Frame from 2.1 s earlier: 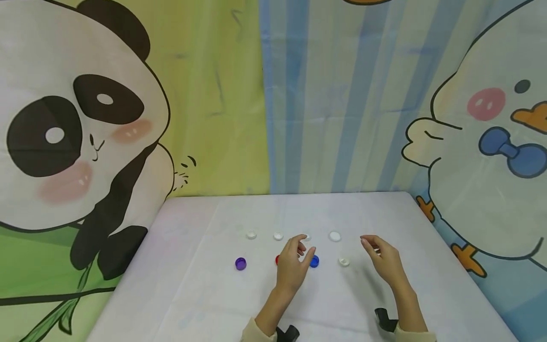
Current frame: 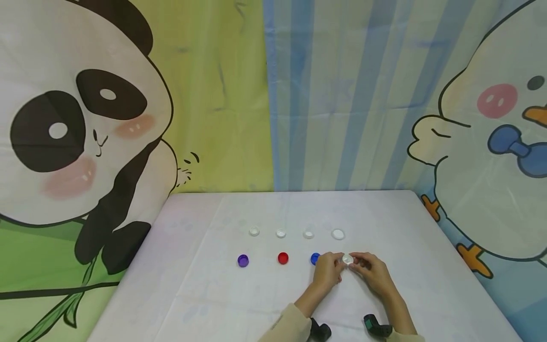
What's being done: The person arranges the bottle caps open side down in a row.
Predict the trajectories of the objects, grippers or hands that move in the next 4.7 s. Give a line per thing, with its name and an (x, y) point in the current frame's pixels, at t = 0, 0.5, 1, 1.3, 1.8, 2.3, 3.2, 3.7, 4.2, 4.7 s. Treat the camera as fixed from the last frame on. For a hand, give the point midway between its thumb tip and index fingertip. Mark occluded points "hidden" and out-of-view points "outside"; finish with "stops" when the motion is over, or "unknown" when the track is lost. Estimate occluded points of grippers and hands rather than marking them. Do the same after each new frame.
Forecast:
white bottle cap with inner ring: (348, 259) (347, 255) (345, 248) (342, 248) (341, 249) (340, 252) (335, 249) (340, 256) stops
left hand: (344, 260) (345, 256) (342, 250) (338, 249) (333, 250) (334, 254) (331, 253) (335, 260) stops
right hand: (350, 261) (350, 257) (348, 251) (345, 250) (344, 252) (341, 254) (344, 251) (343, 260) stops

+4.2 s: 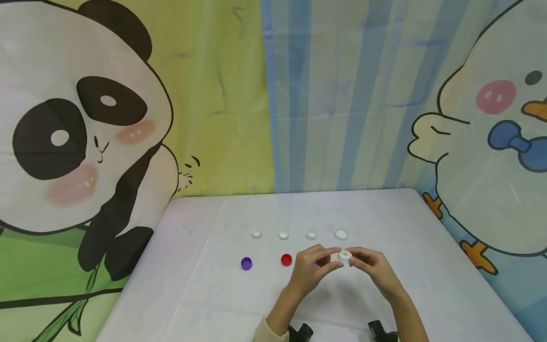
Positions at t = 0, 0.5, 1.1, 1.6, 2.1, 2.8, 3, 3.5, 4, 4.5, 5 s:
blue bottle cap: (318, 264) (318, 264) (318, 264) (318, 264) (318, 264) (318, 264) (318, 264) (318, 264) (318, 264) (320, 258) (320, 253)
left hand: (339, 259) (341, 260) (345, 262) (346, 257) (344, 260) (344, 264) (344, 263) (328, 257) (316, 260) (315, 261) (317, 256)
right hand: (346, 257) (348, 259) (351, 260) (352, 257) (348, 259) (347, 263) (347, 264) (346, 261) (326, 260) (321, 262) (321, 256)

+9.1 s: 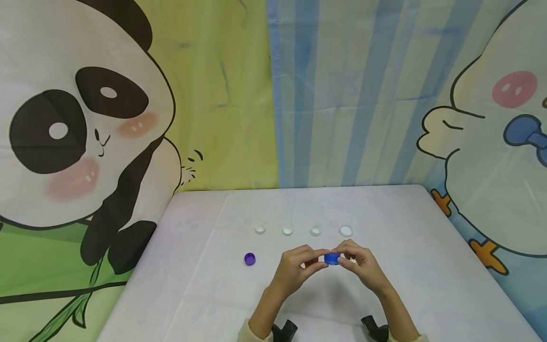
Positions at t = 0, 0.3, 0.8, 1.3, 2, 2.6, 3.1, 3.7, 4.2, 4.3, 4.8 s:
left hand: (326, 261) (325, 260) (325, 261) (321, 256) (317, 259) (313, 257) (289, 254) (286, 256) (287, 258) (287, 258) (291, 253)
right hand: (333, 258) (333, 259) (332, 259) (326, 257) (322, 260) (322, 258) (309, 258) (295, 259) (293, 259) (292, 258) (295, 254)

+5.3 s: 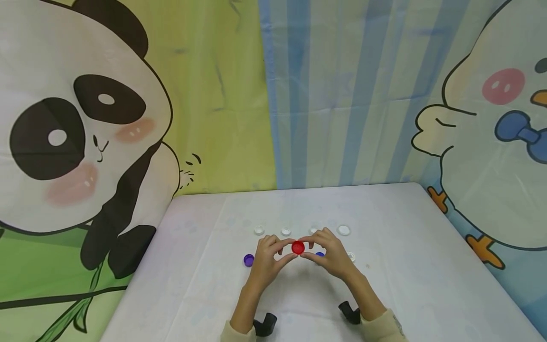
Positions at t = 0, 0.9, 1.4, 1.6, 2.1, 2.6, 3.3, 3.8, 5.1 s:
red bottle cap: (298, 248) (303, 253) (302, 257) (302, 257) (299, 252) (303, 254) (305, 257) (304, 254) (285, 255)
left hand: (294, 250) (297, 254) (296, 259) (296, 259) (295, 254) (297, 259) (300, 261) (300, 258) (281, 258)
right hand: (299, 251) (305, 256) (304, 259) (304, 260) (302, 257) (305, 258) (306, 258) (305, 257) (285, 258)

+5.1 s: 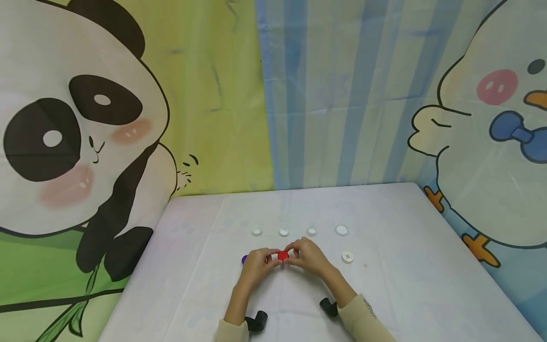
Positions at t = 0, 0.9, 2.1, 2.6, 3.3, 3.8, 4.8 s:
purple bottle cap: (244, 259) (244, 259) (244, 259) (247, 260) (246, 252) (263, 250) (290, 260)
left hand: (279, 259) (281, 261) (238, 261) (242, 263) (242, 256) (258, 254) (284, 263)
right hand: (283, 259) (284, 262) (250, 259) (248, 263) (247, 254) (263, 254) (291, 263)

